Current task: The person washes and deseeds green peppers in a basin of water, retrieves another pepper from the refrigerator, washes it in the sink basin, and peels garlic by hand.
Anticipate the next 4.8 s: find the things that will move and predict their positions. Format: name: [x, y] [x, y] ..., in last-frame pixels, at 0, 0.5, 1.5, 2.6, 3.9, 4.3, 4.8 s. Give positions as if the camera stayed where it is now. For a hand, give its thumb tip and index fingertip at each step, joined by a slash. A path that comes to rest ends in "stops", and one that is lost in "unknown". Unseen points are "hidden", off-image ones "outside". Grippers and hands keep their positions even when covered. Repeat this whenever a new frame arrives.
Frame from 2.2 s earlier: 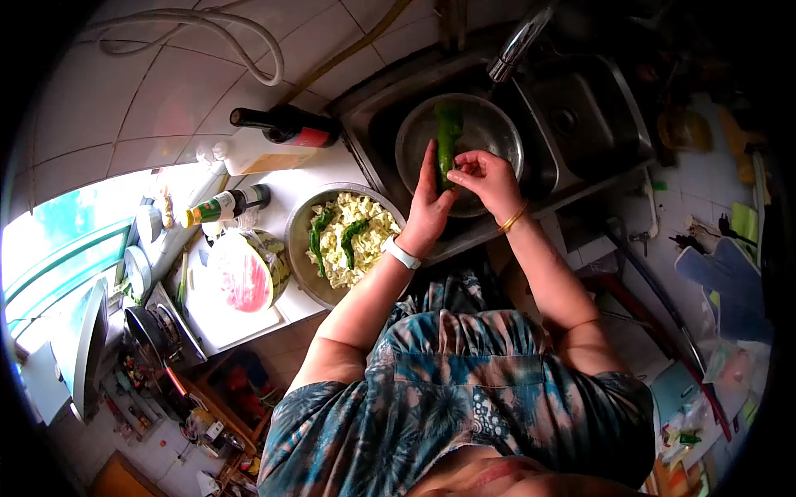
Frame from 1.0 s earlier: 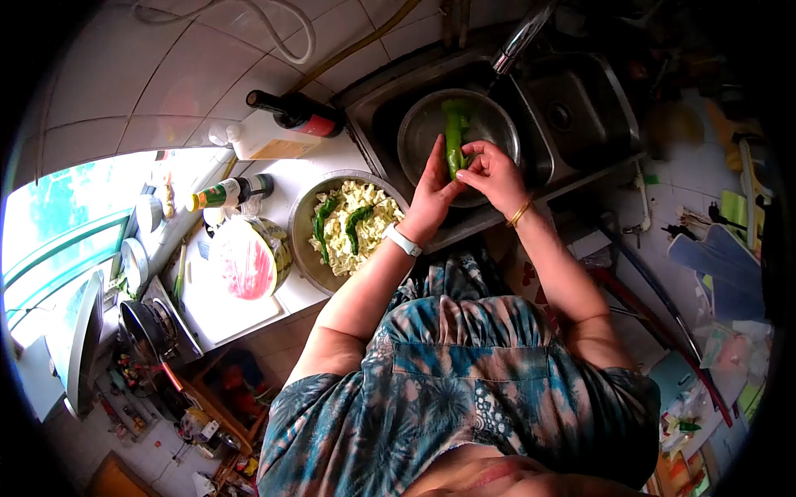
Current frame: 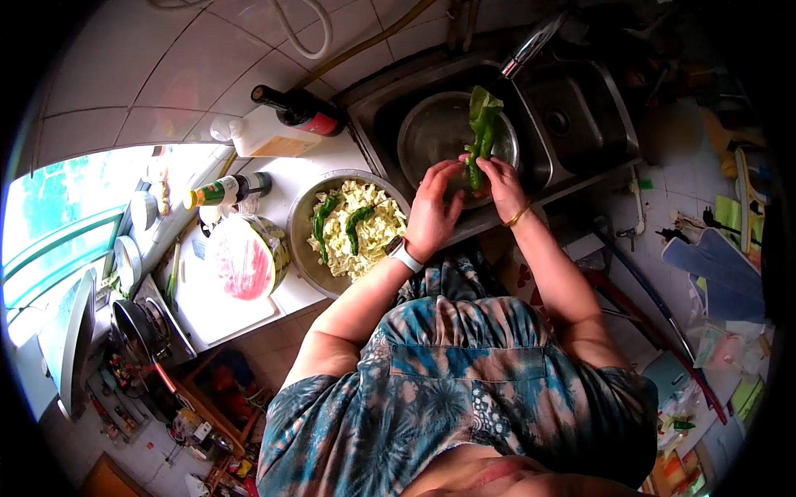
large light green pepper: [480, 139] [469, 143] [467, 108] [460, 134] [410, 160] [339, 202] [339, 202]
left hand: [462, 195]/[462, 166] [473, 159]/[476, 156] [471, 129]/[465, 122] [462, 142]/[455, 133] [353, 230]/[349, 210] [311, 278]/[307, 266] [296, 279]/[300, 274]
right hand: [481, 159]/[466, 155] [477, 160]/[473, 170] [497, 95]/[502, 86] [497, 84]/[497, 77] [445, 167]/[443, 160] [427, 191]/[424, 169] [513, 220]/[514, 210]

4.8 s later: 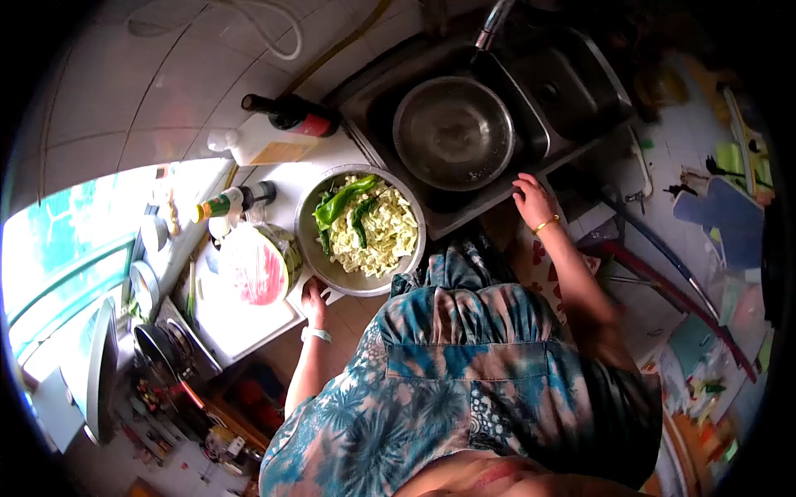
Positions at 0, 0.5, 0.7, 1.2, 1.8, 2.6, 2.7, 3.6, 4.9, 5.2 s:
garlic bulb: [330, 294] [321, 284] [323, 288] [328, 295] hidden hidden hidden [466, 290] [476, 264] [485, 221]
left hand: [310, 280]/[314, 276] [328, 279]/[316, 266] [340, 280]/[317, 260] [334, 295]/[330, 291] [410, 305]/[402, 297] [485, 254]/[479, 241] [481, 246]/[475, 232] [471, 288]/[462, 281] [484, 254]/[470, 241] [485, 211]/[476, 195]
right hand: [517, 194]/[516, 183] [510, 198]/[512, 184] [507, 196]/[507, 183] [535, 220]/[540, 211] [530, 243]/[533, 240] [556, 230]/[559, 231] [557, 225]/[561, 226] [556, 265]/[560, 263] [482, 255]/[482, 242] [485, 207]/[488, 198]

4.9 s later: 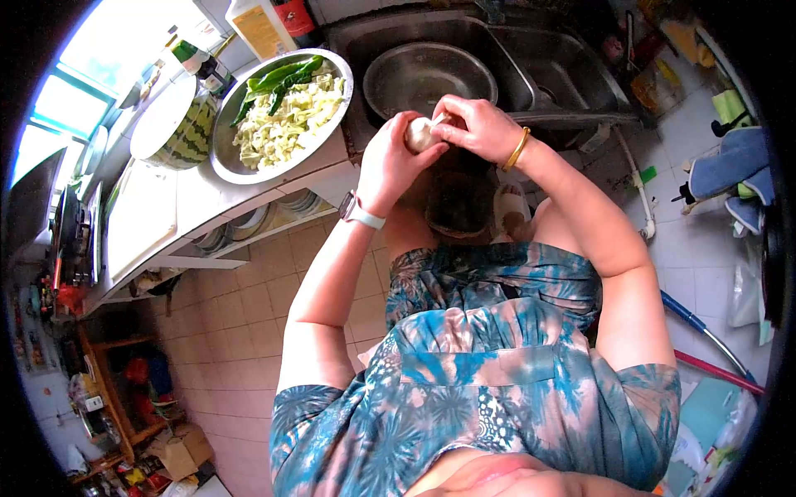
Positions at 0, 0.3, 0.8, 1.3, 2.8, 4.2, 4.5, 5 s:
garlic bulb: [420, 133] [439, 80] [437, 58] [420, 59] [428, 73] [431, 68] [420, 74] [418, 67]
left hand: [442, 149]/[420, 121] [445, 79]/[436, 74] [426, 40]/[441, 54] [415, 45]/[421, 54] [420, 54]/[431, 73] [422, 56]/[427, 59] [414, 61]/[418, 67] [405, 58]/[411, 61]
right hand: [434, 131]/[439, 123] [446, 79]/[454, 78] [441, 43]/[443, 50] [469, 48]/[473, 62] [423, 66]/[420, 64] [430, 50]/[426, 57] [431, 60]/[432, 63] [437, 62]/[438, 63]

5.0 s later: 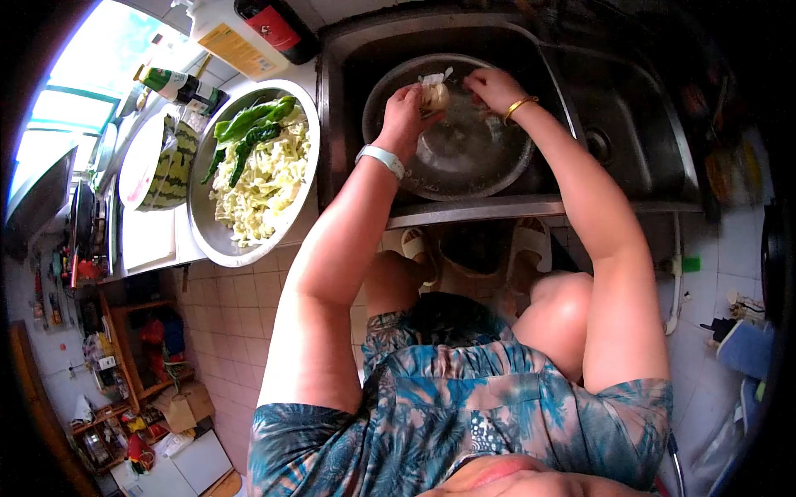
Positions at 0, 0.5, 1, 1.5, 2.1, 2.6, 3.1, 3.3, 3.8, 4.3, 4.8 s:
left hand: [416, 85]/[427, 85] [428, 78]/[436, 85] [435, 83]/[447, 89] [432, 81]/[445, 90] [423, 84]/[437, 88] [448, 92]/[435, 90] [435, 102]/[413, 89] [433, 101]/[402, 87] [443, 108]/[442, 91] [458, 120]/[463, 95] [457, 94]/[459, 80]
right hand: [464, 87]/[466, 86] [437, 87]/[436, 73] [440, 84]/[445, 86] [454, 72]/[444, 80] [454, 74]/[441, 82] [451, 87]/[442, 84] [462, 115]/[460, 108] [454, 102]/[451, 98] [485, 281]/[471, 277] [491, 268]/[478, 254] [472, 52]/[465, 40]

